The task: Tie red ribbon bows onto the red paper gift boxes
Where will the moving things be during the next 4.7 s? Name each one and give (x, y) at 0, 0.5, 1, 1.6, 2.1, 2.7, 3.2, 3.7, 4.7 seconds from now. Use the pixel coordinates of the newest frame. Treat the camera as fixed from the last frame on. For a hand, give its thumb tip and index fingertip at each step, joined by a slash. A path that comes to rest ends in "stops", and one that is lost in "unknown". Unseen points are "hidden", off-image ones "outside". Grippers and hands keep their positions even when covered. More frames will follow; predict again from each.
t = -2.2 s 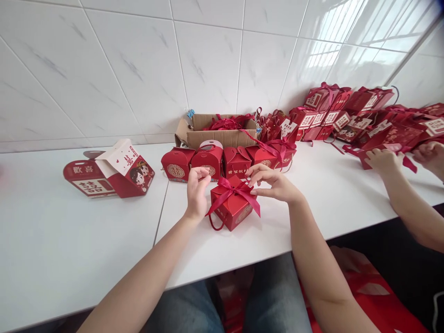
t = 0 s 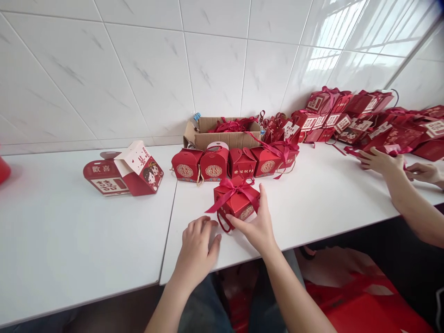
red hexagonal gift box with bow: (237, 203) (259, 210) (278, 206) (310, 179) (324, 166) (321, 164) stops
red and white cartoon couple gift box: (140, 169) (140, 169) (140, 169) (140, 169) (140, 169) (142, 180) (235, 190) stops
cardboard box of red ribbons: (223, 134) (223, 134) (223, 134) (223, 134) (223, 134) (223, 134) (223, 134) (229, 131) (232, 129)
left hand: (217, 235)/(219, 227) (216, 238)/(220, 228) (217, 236)/(219, 228) (216, 236)/(219, 228) (175, 201)/(160, 185) (136, 160)/(97, 139) (228, 172)/(227, 167) (214, 130)/(207, 134) (216, 148)/(212, 158)
right hand: (228, 218)/(261, 183) (253, 235)/(296, 199) (270, 226)/(311, 198) unknown

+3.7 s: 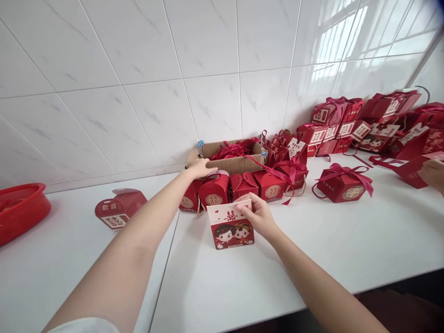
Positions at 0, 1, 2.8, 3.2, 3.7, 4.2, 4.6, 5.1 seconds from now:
left hand: (214, 157)/(208, 160) (216, 175)/(213, 185) unknown

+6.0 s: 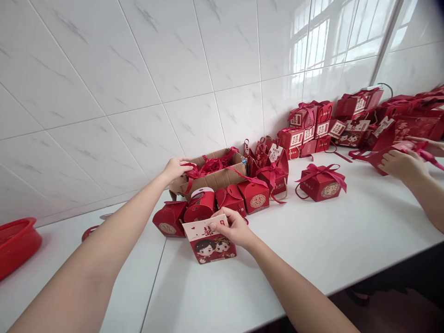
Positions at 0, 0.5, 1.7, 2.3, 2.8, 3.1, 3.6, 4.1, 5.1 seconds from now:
red and white cartoon couple gift box: (212, 240) (211, 240) (211, 241) (210, 240) (206, 242) (198, 246) (186, 246) stops
short red ribbon: (191, 167) (189, 168) (191, 167) (185, 144) (167, 165) (143, 215) (141, 226) (158, 220) (159, 232)
left hand: (197, 170)/(192, 160) (188, 162)/(189, 162) (195, 167)/(191, 164) (192, 139)/(188, 140) (171, 172)/(165, 172) (152, 221)/(142, 220) (140, 231)/(142, 228) (158, 211)/(161, 209) (156, 226)/(157, 231)
right hand: (210, 225)/(215, 226) (211, 226)/(216, 226) (211, 226)/(216, 226) (211, 226)/(216, 226) (212, 224)/(217, 224) (212, 226)/(217, 214) (175, 200)/(162, 185) (163, 218)/(150, 213) (169, 229)/(158, 241)

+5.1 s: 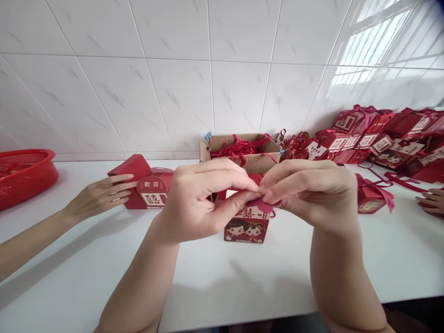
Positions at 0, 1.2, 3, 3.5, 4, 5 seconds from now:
red and white cartoon couple gift box: (247, 222) (248, 220) (248, 223) (250, 223) (256, 221) (246, 225)
short red ribbon: (261, 199) (251, 216) (248, 213) (253, 210) (251, 199) (246, 209)
left hand: (252, 191)/(262, 197) (247, 202)/(244, 198) (246, 206)/(248, 213) unknown
right hand: (269, 199)/(266, 209) (256, 217)/(258, 217) (254, 211)/(255, 212) (256, 207)/(266, 206) (262, 205)/(273, 206) (259, 227)/(268, 227)

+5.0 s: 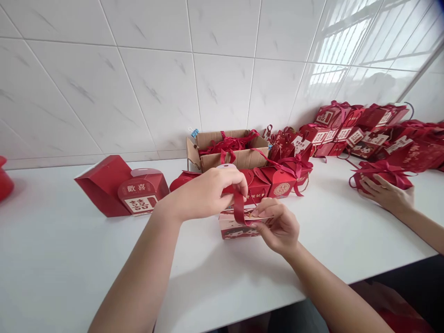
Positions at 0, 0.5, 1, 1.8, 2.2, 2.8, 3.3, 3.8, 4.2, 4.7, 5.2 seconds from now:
red and white cartoon couple gift box: (240, 221) (241, 224) (244, 227) (249, 220) (247, 221) (245, 218) (245, 223) (247, 226) (247, 226) (250, 224) (250, 223)
short red ribbon: (239, 204) (244, 206) (246, 210) (248, 214) (245, 211) (243, 204) (245, 203) (248, 196) stops
left hand: (229, 195)/(244, 200) (242, 202)/(259, 206) (239, 205)/(256, 213) (239, 206)/(252, 211) (237, 205)/(247, 207) (236, 198)/(245, 199) (233, 201)/(246, 199) (244, 204)/(246, 207) (238, 204)/(253, 203) (240, 205)/(253, 205) (240, 207)/(242, 209)
right hand: (254, 222)/(262, 221) (254, 220)/(264, 220) (253, 219)/(263, 216) (256, 214)/(267, 221) (254, 214)/(264, 218) (251, 206)/(269, 199) (252, 207)/(267, 199) (253, 205)/(265, 184) (253, 205)/(266, 198) (255, 207)/(268, 203) (253, 206)/(260, 201)

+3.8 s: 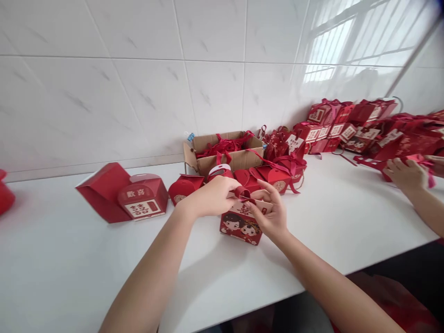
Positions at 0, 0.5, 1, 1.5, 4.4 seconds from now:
red and white cartoon couple gift box: (242, 223) (240, 224) (243, 220) (244, 221) (339, 157)
plain red gift box: (105, 191) (105, 191) (105, 191) (105, 191) (131, 212)
left hand: (238, 202)/(240, 205) (233, 203)/(247, 201) (235, 203)/(247, 202) (235, 205)/(237, 207) (112, 187)/(101, 179)
right hand: (248, 203)/(257, 182) (248, 203)/(259, 195) (249, 204)/(262, 200) (248, 204)/(254, 198) (313, 159)/(313, 161)

